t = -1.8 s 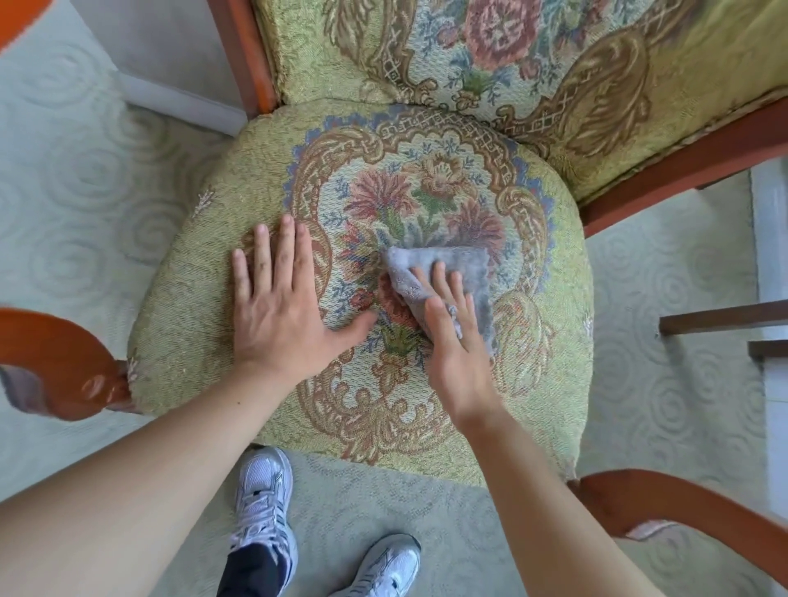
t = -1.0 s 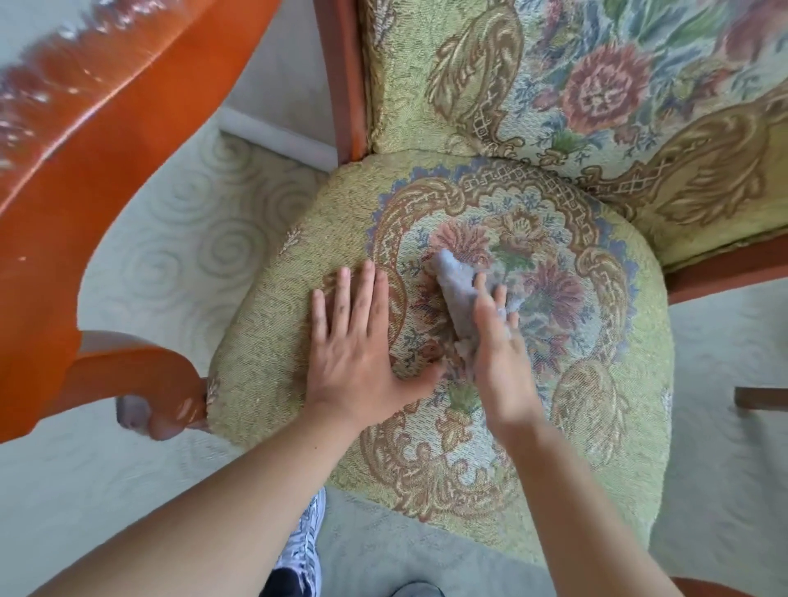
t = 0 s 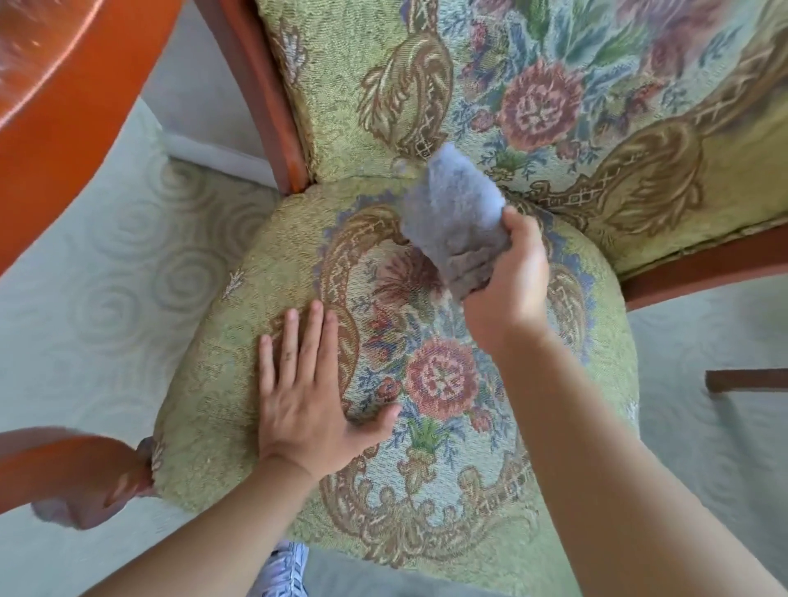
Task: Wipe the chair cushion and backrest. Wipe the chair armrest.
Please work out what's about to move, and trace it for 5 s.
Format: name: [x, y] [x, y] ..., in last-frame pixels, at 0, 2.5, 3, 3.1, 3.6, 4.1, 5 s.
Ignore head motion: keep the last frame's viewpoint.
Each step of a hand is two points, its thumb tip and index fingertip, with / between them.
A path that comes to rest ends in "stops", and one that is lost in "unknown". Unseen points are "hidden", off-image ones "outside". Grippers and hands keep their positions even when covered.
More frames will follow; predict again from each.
gray cleaning cloth: [456, 219] [755, 132] outside outside hidden outside outside
left hand: [394, 397]/[326, 314] [534, 111]/outside unknown
right hand: [498, 212]/[476, 217] outside unknown

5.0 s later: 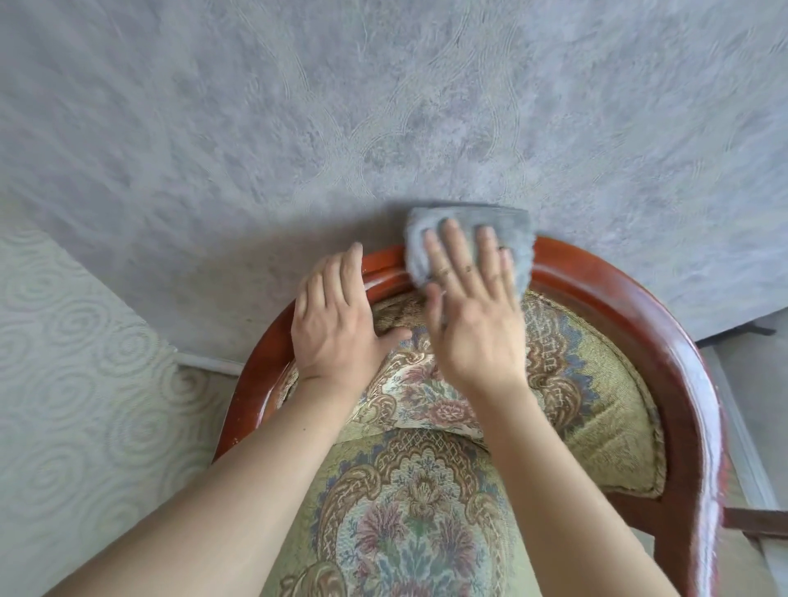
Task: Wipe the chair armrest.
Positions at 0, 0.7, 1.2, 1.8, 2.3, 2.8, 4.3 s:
gray cleaning cloth: [470, 249] [556, 258] [582, 295] [582, 345] [585, 346] [456, 328] [256, 467]
left hand: [404, 320]/[343, 253] [407, 335]/[339, 253] [409, 337]/[344, 251] [405, 335]/[343, 248] [407, 335]/[343, 251] [399, 338]/[345, 252] outside/[114, 579]
right hand: [437, 282]/[438, 229] [517, 286]/[523, 237] [533, 311]/[551, 270] [541, 343]/[556, 313] [552, 365]/[567, 327] [432, 345]/[427, 309] [272, 423]/[259, 418]

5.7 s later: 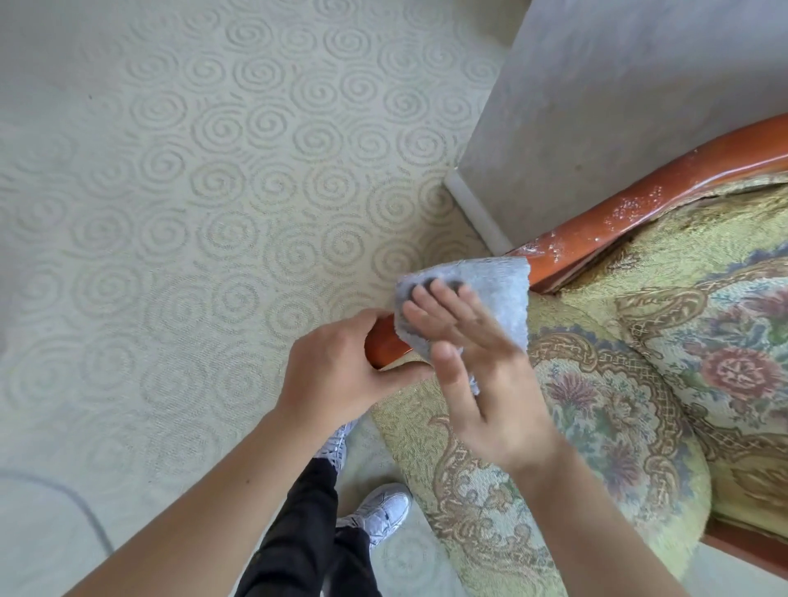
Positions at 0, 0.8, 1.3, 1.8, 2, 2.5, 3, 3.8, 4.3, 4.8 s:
gray cleaning cloth: [470, 302] [479, 292] [693, 213] outside [778, 152] [690, 182] [594, 216] outside [643, 205] outside
left hand: [436, 369]/[394, 329] [440, 361]/[394, 331] [596, 308]/[514, 222] [585, 290]/[511, 258] [575, 283]/[511, 261] [568, 272]/[513, 267] [543, 282]/[512, 275] [565, 267]/[511, 267] [567, 272]/[522, 271] [568, 267]/[517, 269]
right hand: [438, 336]/[411, 303] [469, 311]/[434, 279] unknown

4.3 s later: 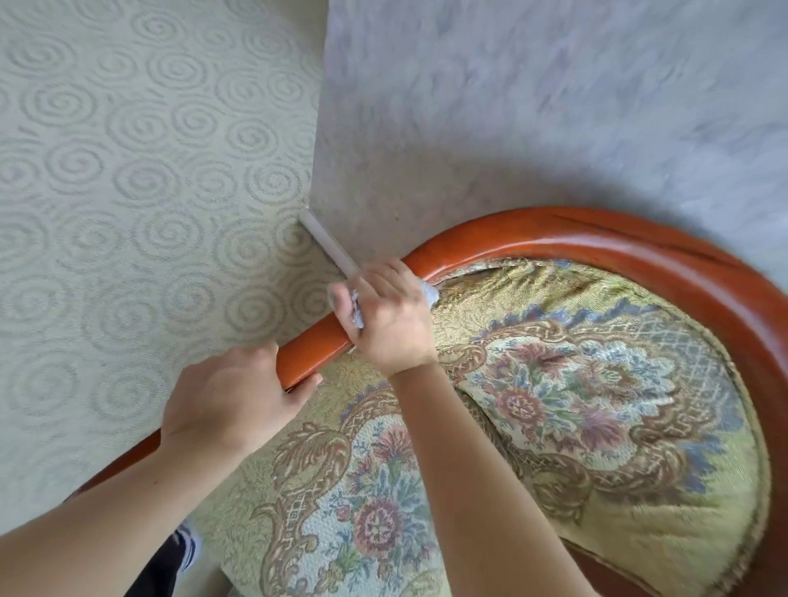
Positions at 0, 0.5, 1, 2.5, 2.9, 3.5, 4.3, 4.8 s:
gray cleaning cloth: [388, 299] [566, 220] [327, 336] [579, 402] outside outside outside outside
left hand: [323, 373]/[269, 384] [322, 368]/[270, 379] [319, 378]/[266, 389] [423, 364]/[436, 285] [724, 510]/[775, 459] outside outside outside
right hand: [343, 275]/[355, 295] [574, 185]/[553, 215] [305, 308]/[311, 325] [679, 396]/[594, 385] outside outside outside outside

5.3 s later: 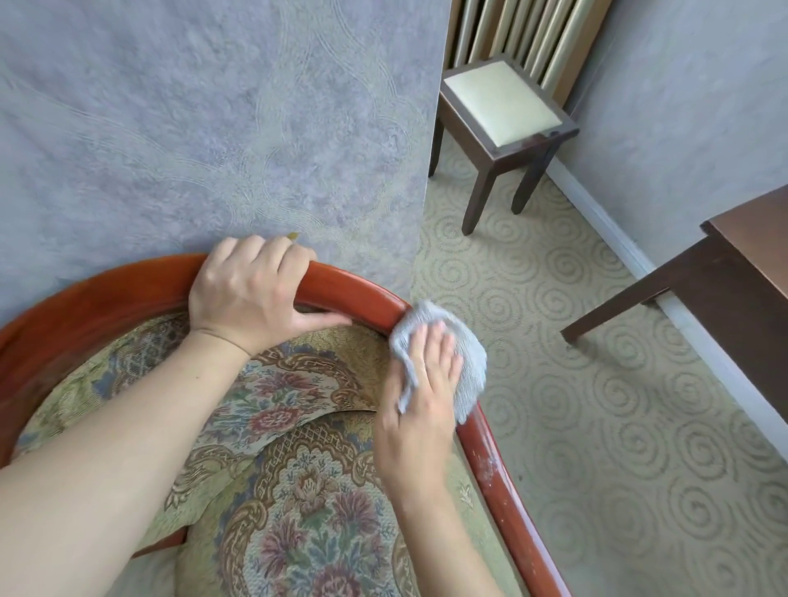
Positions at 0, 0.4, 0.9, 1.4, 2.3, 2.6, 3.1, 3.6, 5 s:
gray cleaning cloth: [440, 357] [472, 395] [592, 562] outside outside [480, 451] outside outside [483, 453]
left hand: [348, 303]/[290, 260] [345, 314]/[296, 256] [429, 445]/[461, 374] [469, 465]/[461, 391] [466, 454]/[459, 382] [469, 389]/[460, 377] [467, 458]/[451, 383] [467, 470]/[445, 395] [462, 396]/[438, 379]
right hand: [396, 362]/[417, 324] [449, 402]/[474, 373] [629, 569]/[582, 574] outside outside/[558, 595] [430, 455]/[468, 412] outside outside/[549, 576] [435, 440]/[477, 413]

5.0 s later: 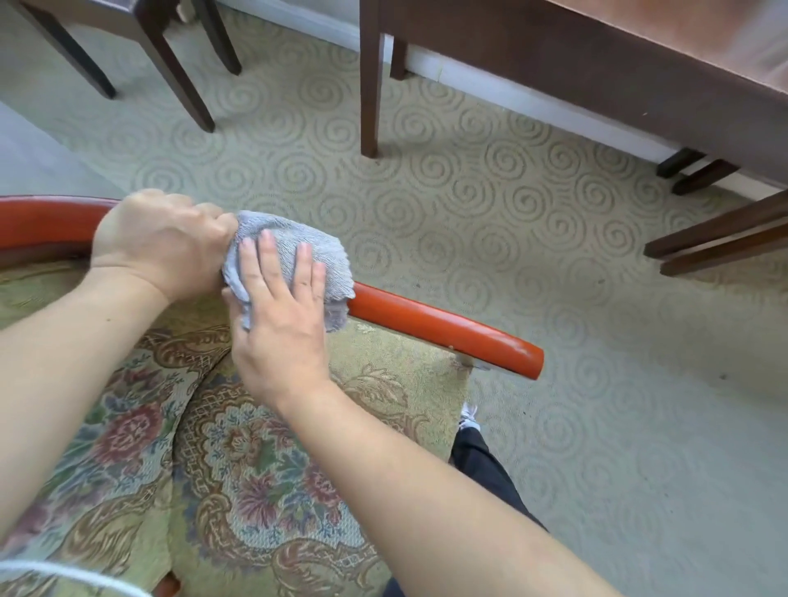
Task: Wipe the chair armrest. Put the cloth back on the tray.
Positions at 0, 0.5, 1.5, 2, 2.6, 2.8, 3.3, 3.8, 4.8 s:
gray cleaning cloth: [289, 271] [479, 337] [279, 264] [467, 336] [483, 327] [490, 331] [413, 305] [568, 320] outside
left hand: [229, 243]/[200, 249] [276, 291]/[212, 250] [215, 232]/[198, 245] [273, 290]/[209, 247] [273, 290]/[208, 246] [272, 290]/[208, 252] [274, 283]/[208, 248] [299, 295]/[255, 218] unknown
right hand: [237, 298]/[253, 244] [422, 353]/[449, 309] [233, 290]/[243, 228] [409, 387]/[428, 321] [482, 350]/[478, 312] [464, 349]/[471, 314] [404, 338]/[393, 294] [593, 303]/[562, 309] outside

